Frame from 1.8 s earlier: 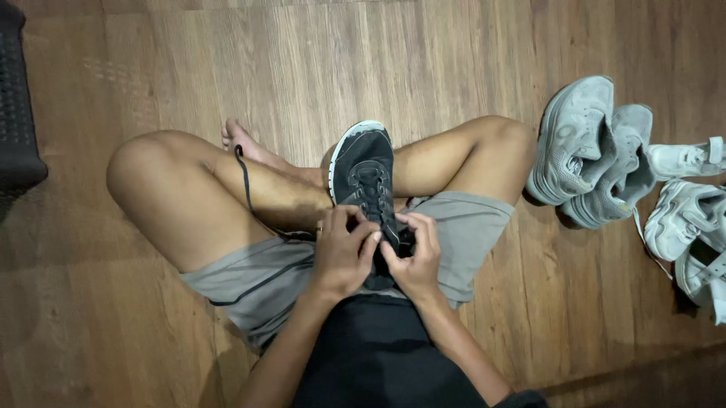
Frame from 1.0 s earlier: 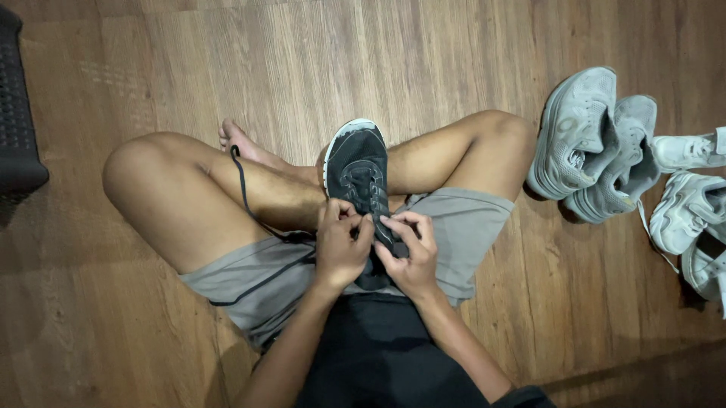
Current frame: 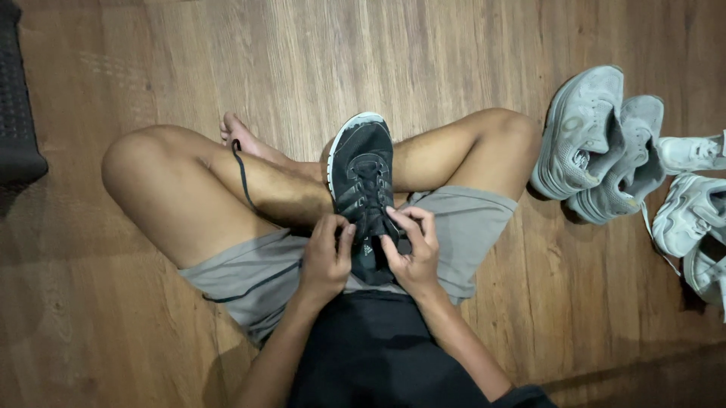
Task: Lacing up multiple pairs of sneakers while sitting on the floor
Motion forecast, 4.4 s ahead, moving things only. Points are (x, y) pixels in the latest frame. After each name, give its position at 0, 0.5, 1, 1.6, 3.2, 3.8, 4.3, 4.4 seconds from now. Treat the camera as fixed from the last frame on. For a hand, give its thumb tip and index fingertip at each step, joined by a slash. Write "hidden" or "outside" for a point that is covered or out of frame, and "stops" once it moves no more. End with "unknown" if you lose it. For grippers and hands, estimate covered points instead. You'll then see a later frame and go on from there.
black shoelace: (279, 227) (279, 228) (276, 227) (281, 227) (200, 272) (260, 258) (285, 240) (284, 242)
left hand: (350, 225)/(350, 232) (339, 225)/(341, 236) (352, 214)/(340, 213) (347, 207)/(343, 225) (34, 332)/(58, 330) (374, 229)/(372, 227) (385, 230)/(382, 231) (384, 229)/(382, 231)
right hand: (386, 231)/(389, 209) (383, 233)/(396, 206) (382, 233)/(395, 208) (382, 234)/(393, 212) (380, 231)/(392, 212) (388, 226)/(392, 222) (400, 223)/(412, 204) (400, 224)/(414, 202)

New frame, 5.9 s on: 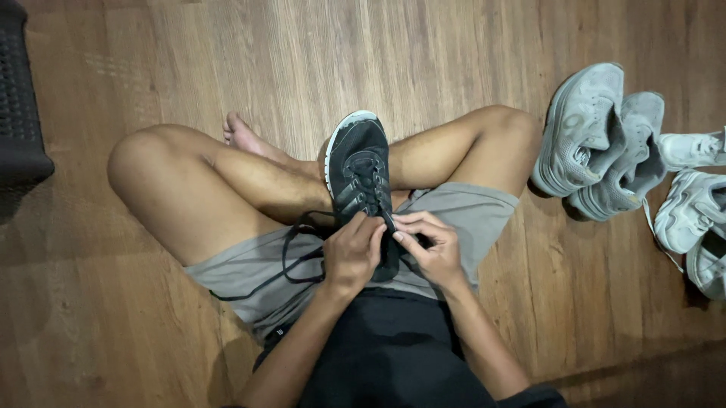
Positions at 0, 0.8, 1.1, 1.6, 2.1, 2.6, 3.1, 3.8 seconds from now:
black shoelace: (295, 240) (300, 238) (300, 238) (481, 219) (447, 224) (372, 210) (370, 202) (369, 201)
left hand: (380, 216)/(376, 224) (384, 219)/(383, 220) (386, 222)/(377, 201) (366, 237)/(358, 198) (361, 226)/(353, 216) (369, 227)/(358, 219) (364, 216)/(368, 206) (363, 203)/(367, 206)
right hand: (394, 232)/(392, 227) (397, 216)/(395, 209) (408, 212)/(403, 208) (619, 235)/(620, 226) (556, 219)/(570, 213) (372, 214)/(378, 209) (377, 203)/(384, 214) (379, 205)/(384, 211)

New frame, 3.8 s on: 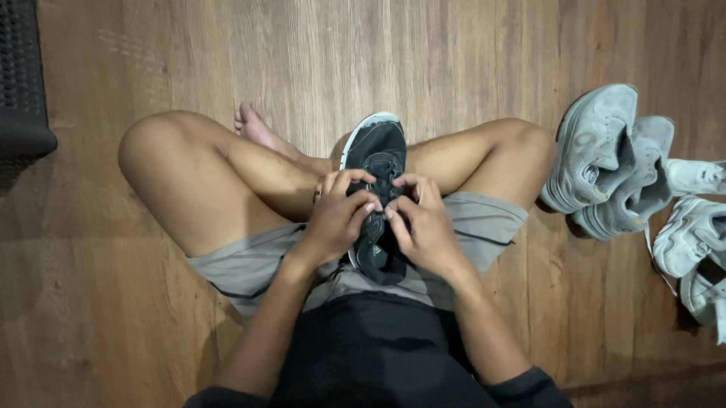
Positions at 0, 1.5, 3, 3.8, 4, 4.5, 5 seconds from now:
black shoelace: (381, 204) (466, 235) (420, 227) (411, 221) stops
left hand: (373, 205)/(376, 209) (394, 224)/(385, 224) (398, 229)/(390, 228) (397, 221)/(389, 230) (394, 223)/(387, 231) (392, 223)/(385, 226) (393, 222)/(391, 221)
right hand: (389, 208)/(394, 215) (398, 232)/(408, 218) (411, 222)/(415, 222) (404, 215)/(411, 220) (407, 211)/(407, 221) (401, 213)/(406, 222) (407, 203)/(410, 225)

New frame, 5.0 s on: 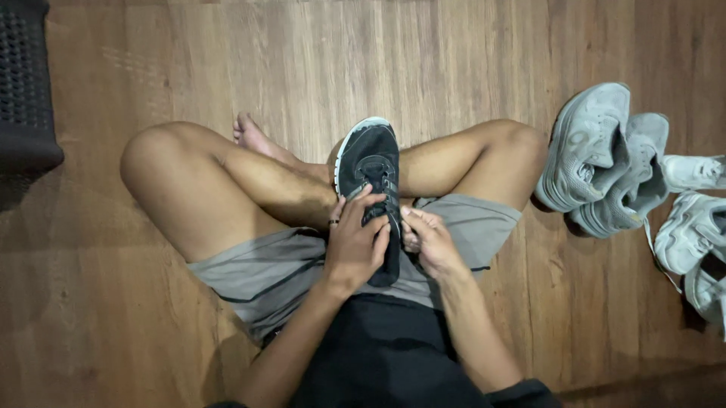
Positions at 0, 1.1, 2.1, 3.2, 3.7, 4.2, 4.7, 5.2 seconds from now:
black sneaker with white sole: (371, 185) (369, 198) (370, 204) (368, 200) (367, 187) (369, 194) stops
black shoelace: (405, 222) (378, 216) (375, 224) (427, 225) (401, 215) (429, 230) (509, 250) (525, 247)
left hand: (388, 225)/(387, 224) (362, 225)/(358, 234) (350, 235)/(344, 255) (356, 225)/(352, 212) (382, 243)/(388, 210) (372, 243)/(380, 206) (376, 239)/(379, 203) (380, 239)/(380, 202)
right hand: (403, 207)/(407, 228) (404, 212)/(403, 233) (407, 218)/(405, 236) (466, 232)/(466, 224) (398, 213)/(402, 235) (449, 229)/(450, 245) (662, 288)/(654, 309) outside

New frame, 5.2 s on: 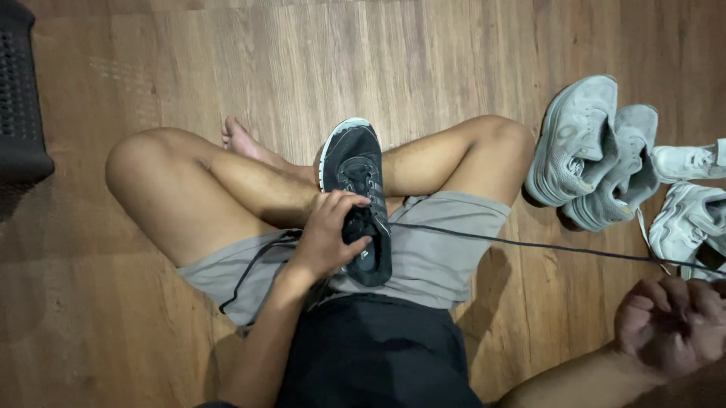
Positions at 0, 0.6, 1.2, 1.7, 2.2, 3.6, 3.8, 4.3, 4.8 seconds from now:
black shoelace: (516, 244) (451, 196) (441, 193) (440, 194) (436, 199) (326, 286) (316, 300) (321, 289) (283, 239)
left hand: (370, 239)/(368, 201) (392, 244)/(381, 241) (388, 248)/(379, 242) (377, 240)/(374, 229) (380, 240)/(379, 230) (243, 375)/(266, 349) outside/(227, 390) (260, 359)/(252, 361) (373, 241)/(373, 225)
right hand: (717, 318)/(725, 306) (402, 236)/(405, 239) (392, 221)/(392, 219) (392, 223)/(392, 223) (392, 229)/(396, 224) (386, 236)/(392, 226) (384, 236)/(388, 220) (384, 236)/(387, 224) (383, 240)/(403, 224)

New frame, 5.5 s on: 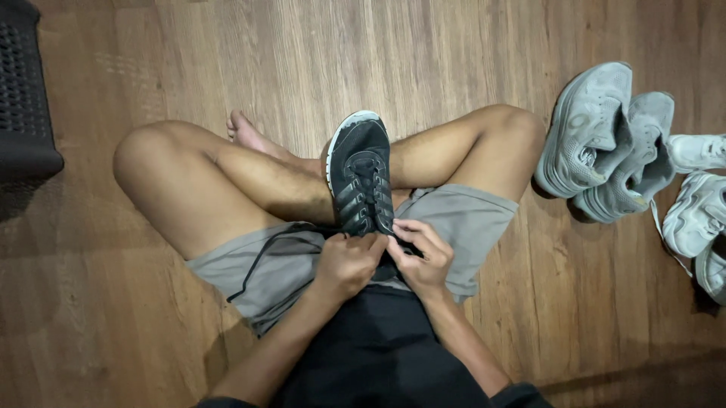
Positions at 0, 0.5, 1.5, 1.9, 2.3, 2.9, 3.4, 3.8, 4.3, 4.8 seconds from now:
black sneaker with white sole: (362, 185) (361, 188) (352, 191) (337, 193) (337, 193) (337, 193) (337, 193) (337, 193) (342, 189) (343, 188)
black shoelace: (369, 235) (376, 245) (310, 247) (300, 257) (358, 229) (337, 208) (327, 206) (316, 197) (324, 197) (327, 195)
left hand: (379, 243)/(383, 242) (379, 262)/(370, 263) (283, 266)/(282, 261) (240, 282)/(248, 280) (347, 228)/(355, 224) (356, 232)/(352, 225) (356, 225)/(355, 218) (359, 226)/(353, 218) (353, 226)/(361, 223) (350, 227)/(359, 225)
right hand: (388, 231)/(392, 229) (392, 231)/(390, 225) (362, 239)/(369, 216) (355, 229)/(356, 229) (364, 231)/(369, 209) (332, 191)/(326, 176) (315, 184)/(310, 175) (369, 215)/(375, 203) (377, 230)/(381, 224) (375, 229)/(376, 220)

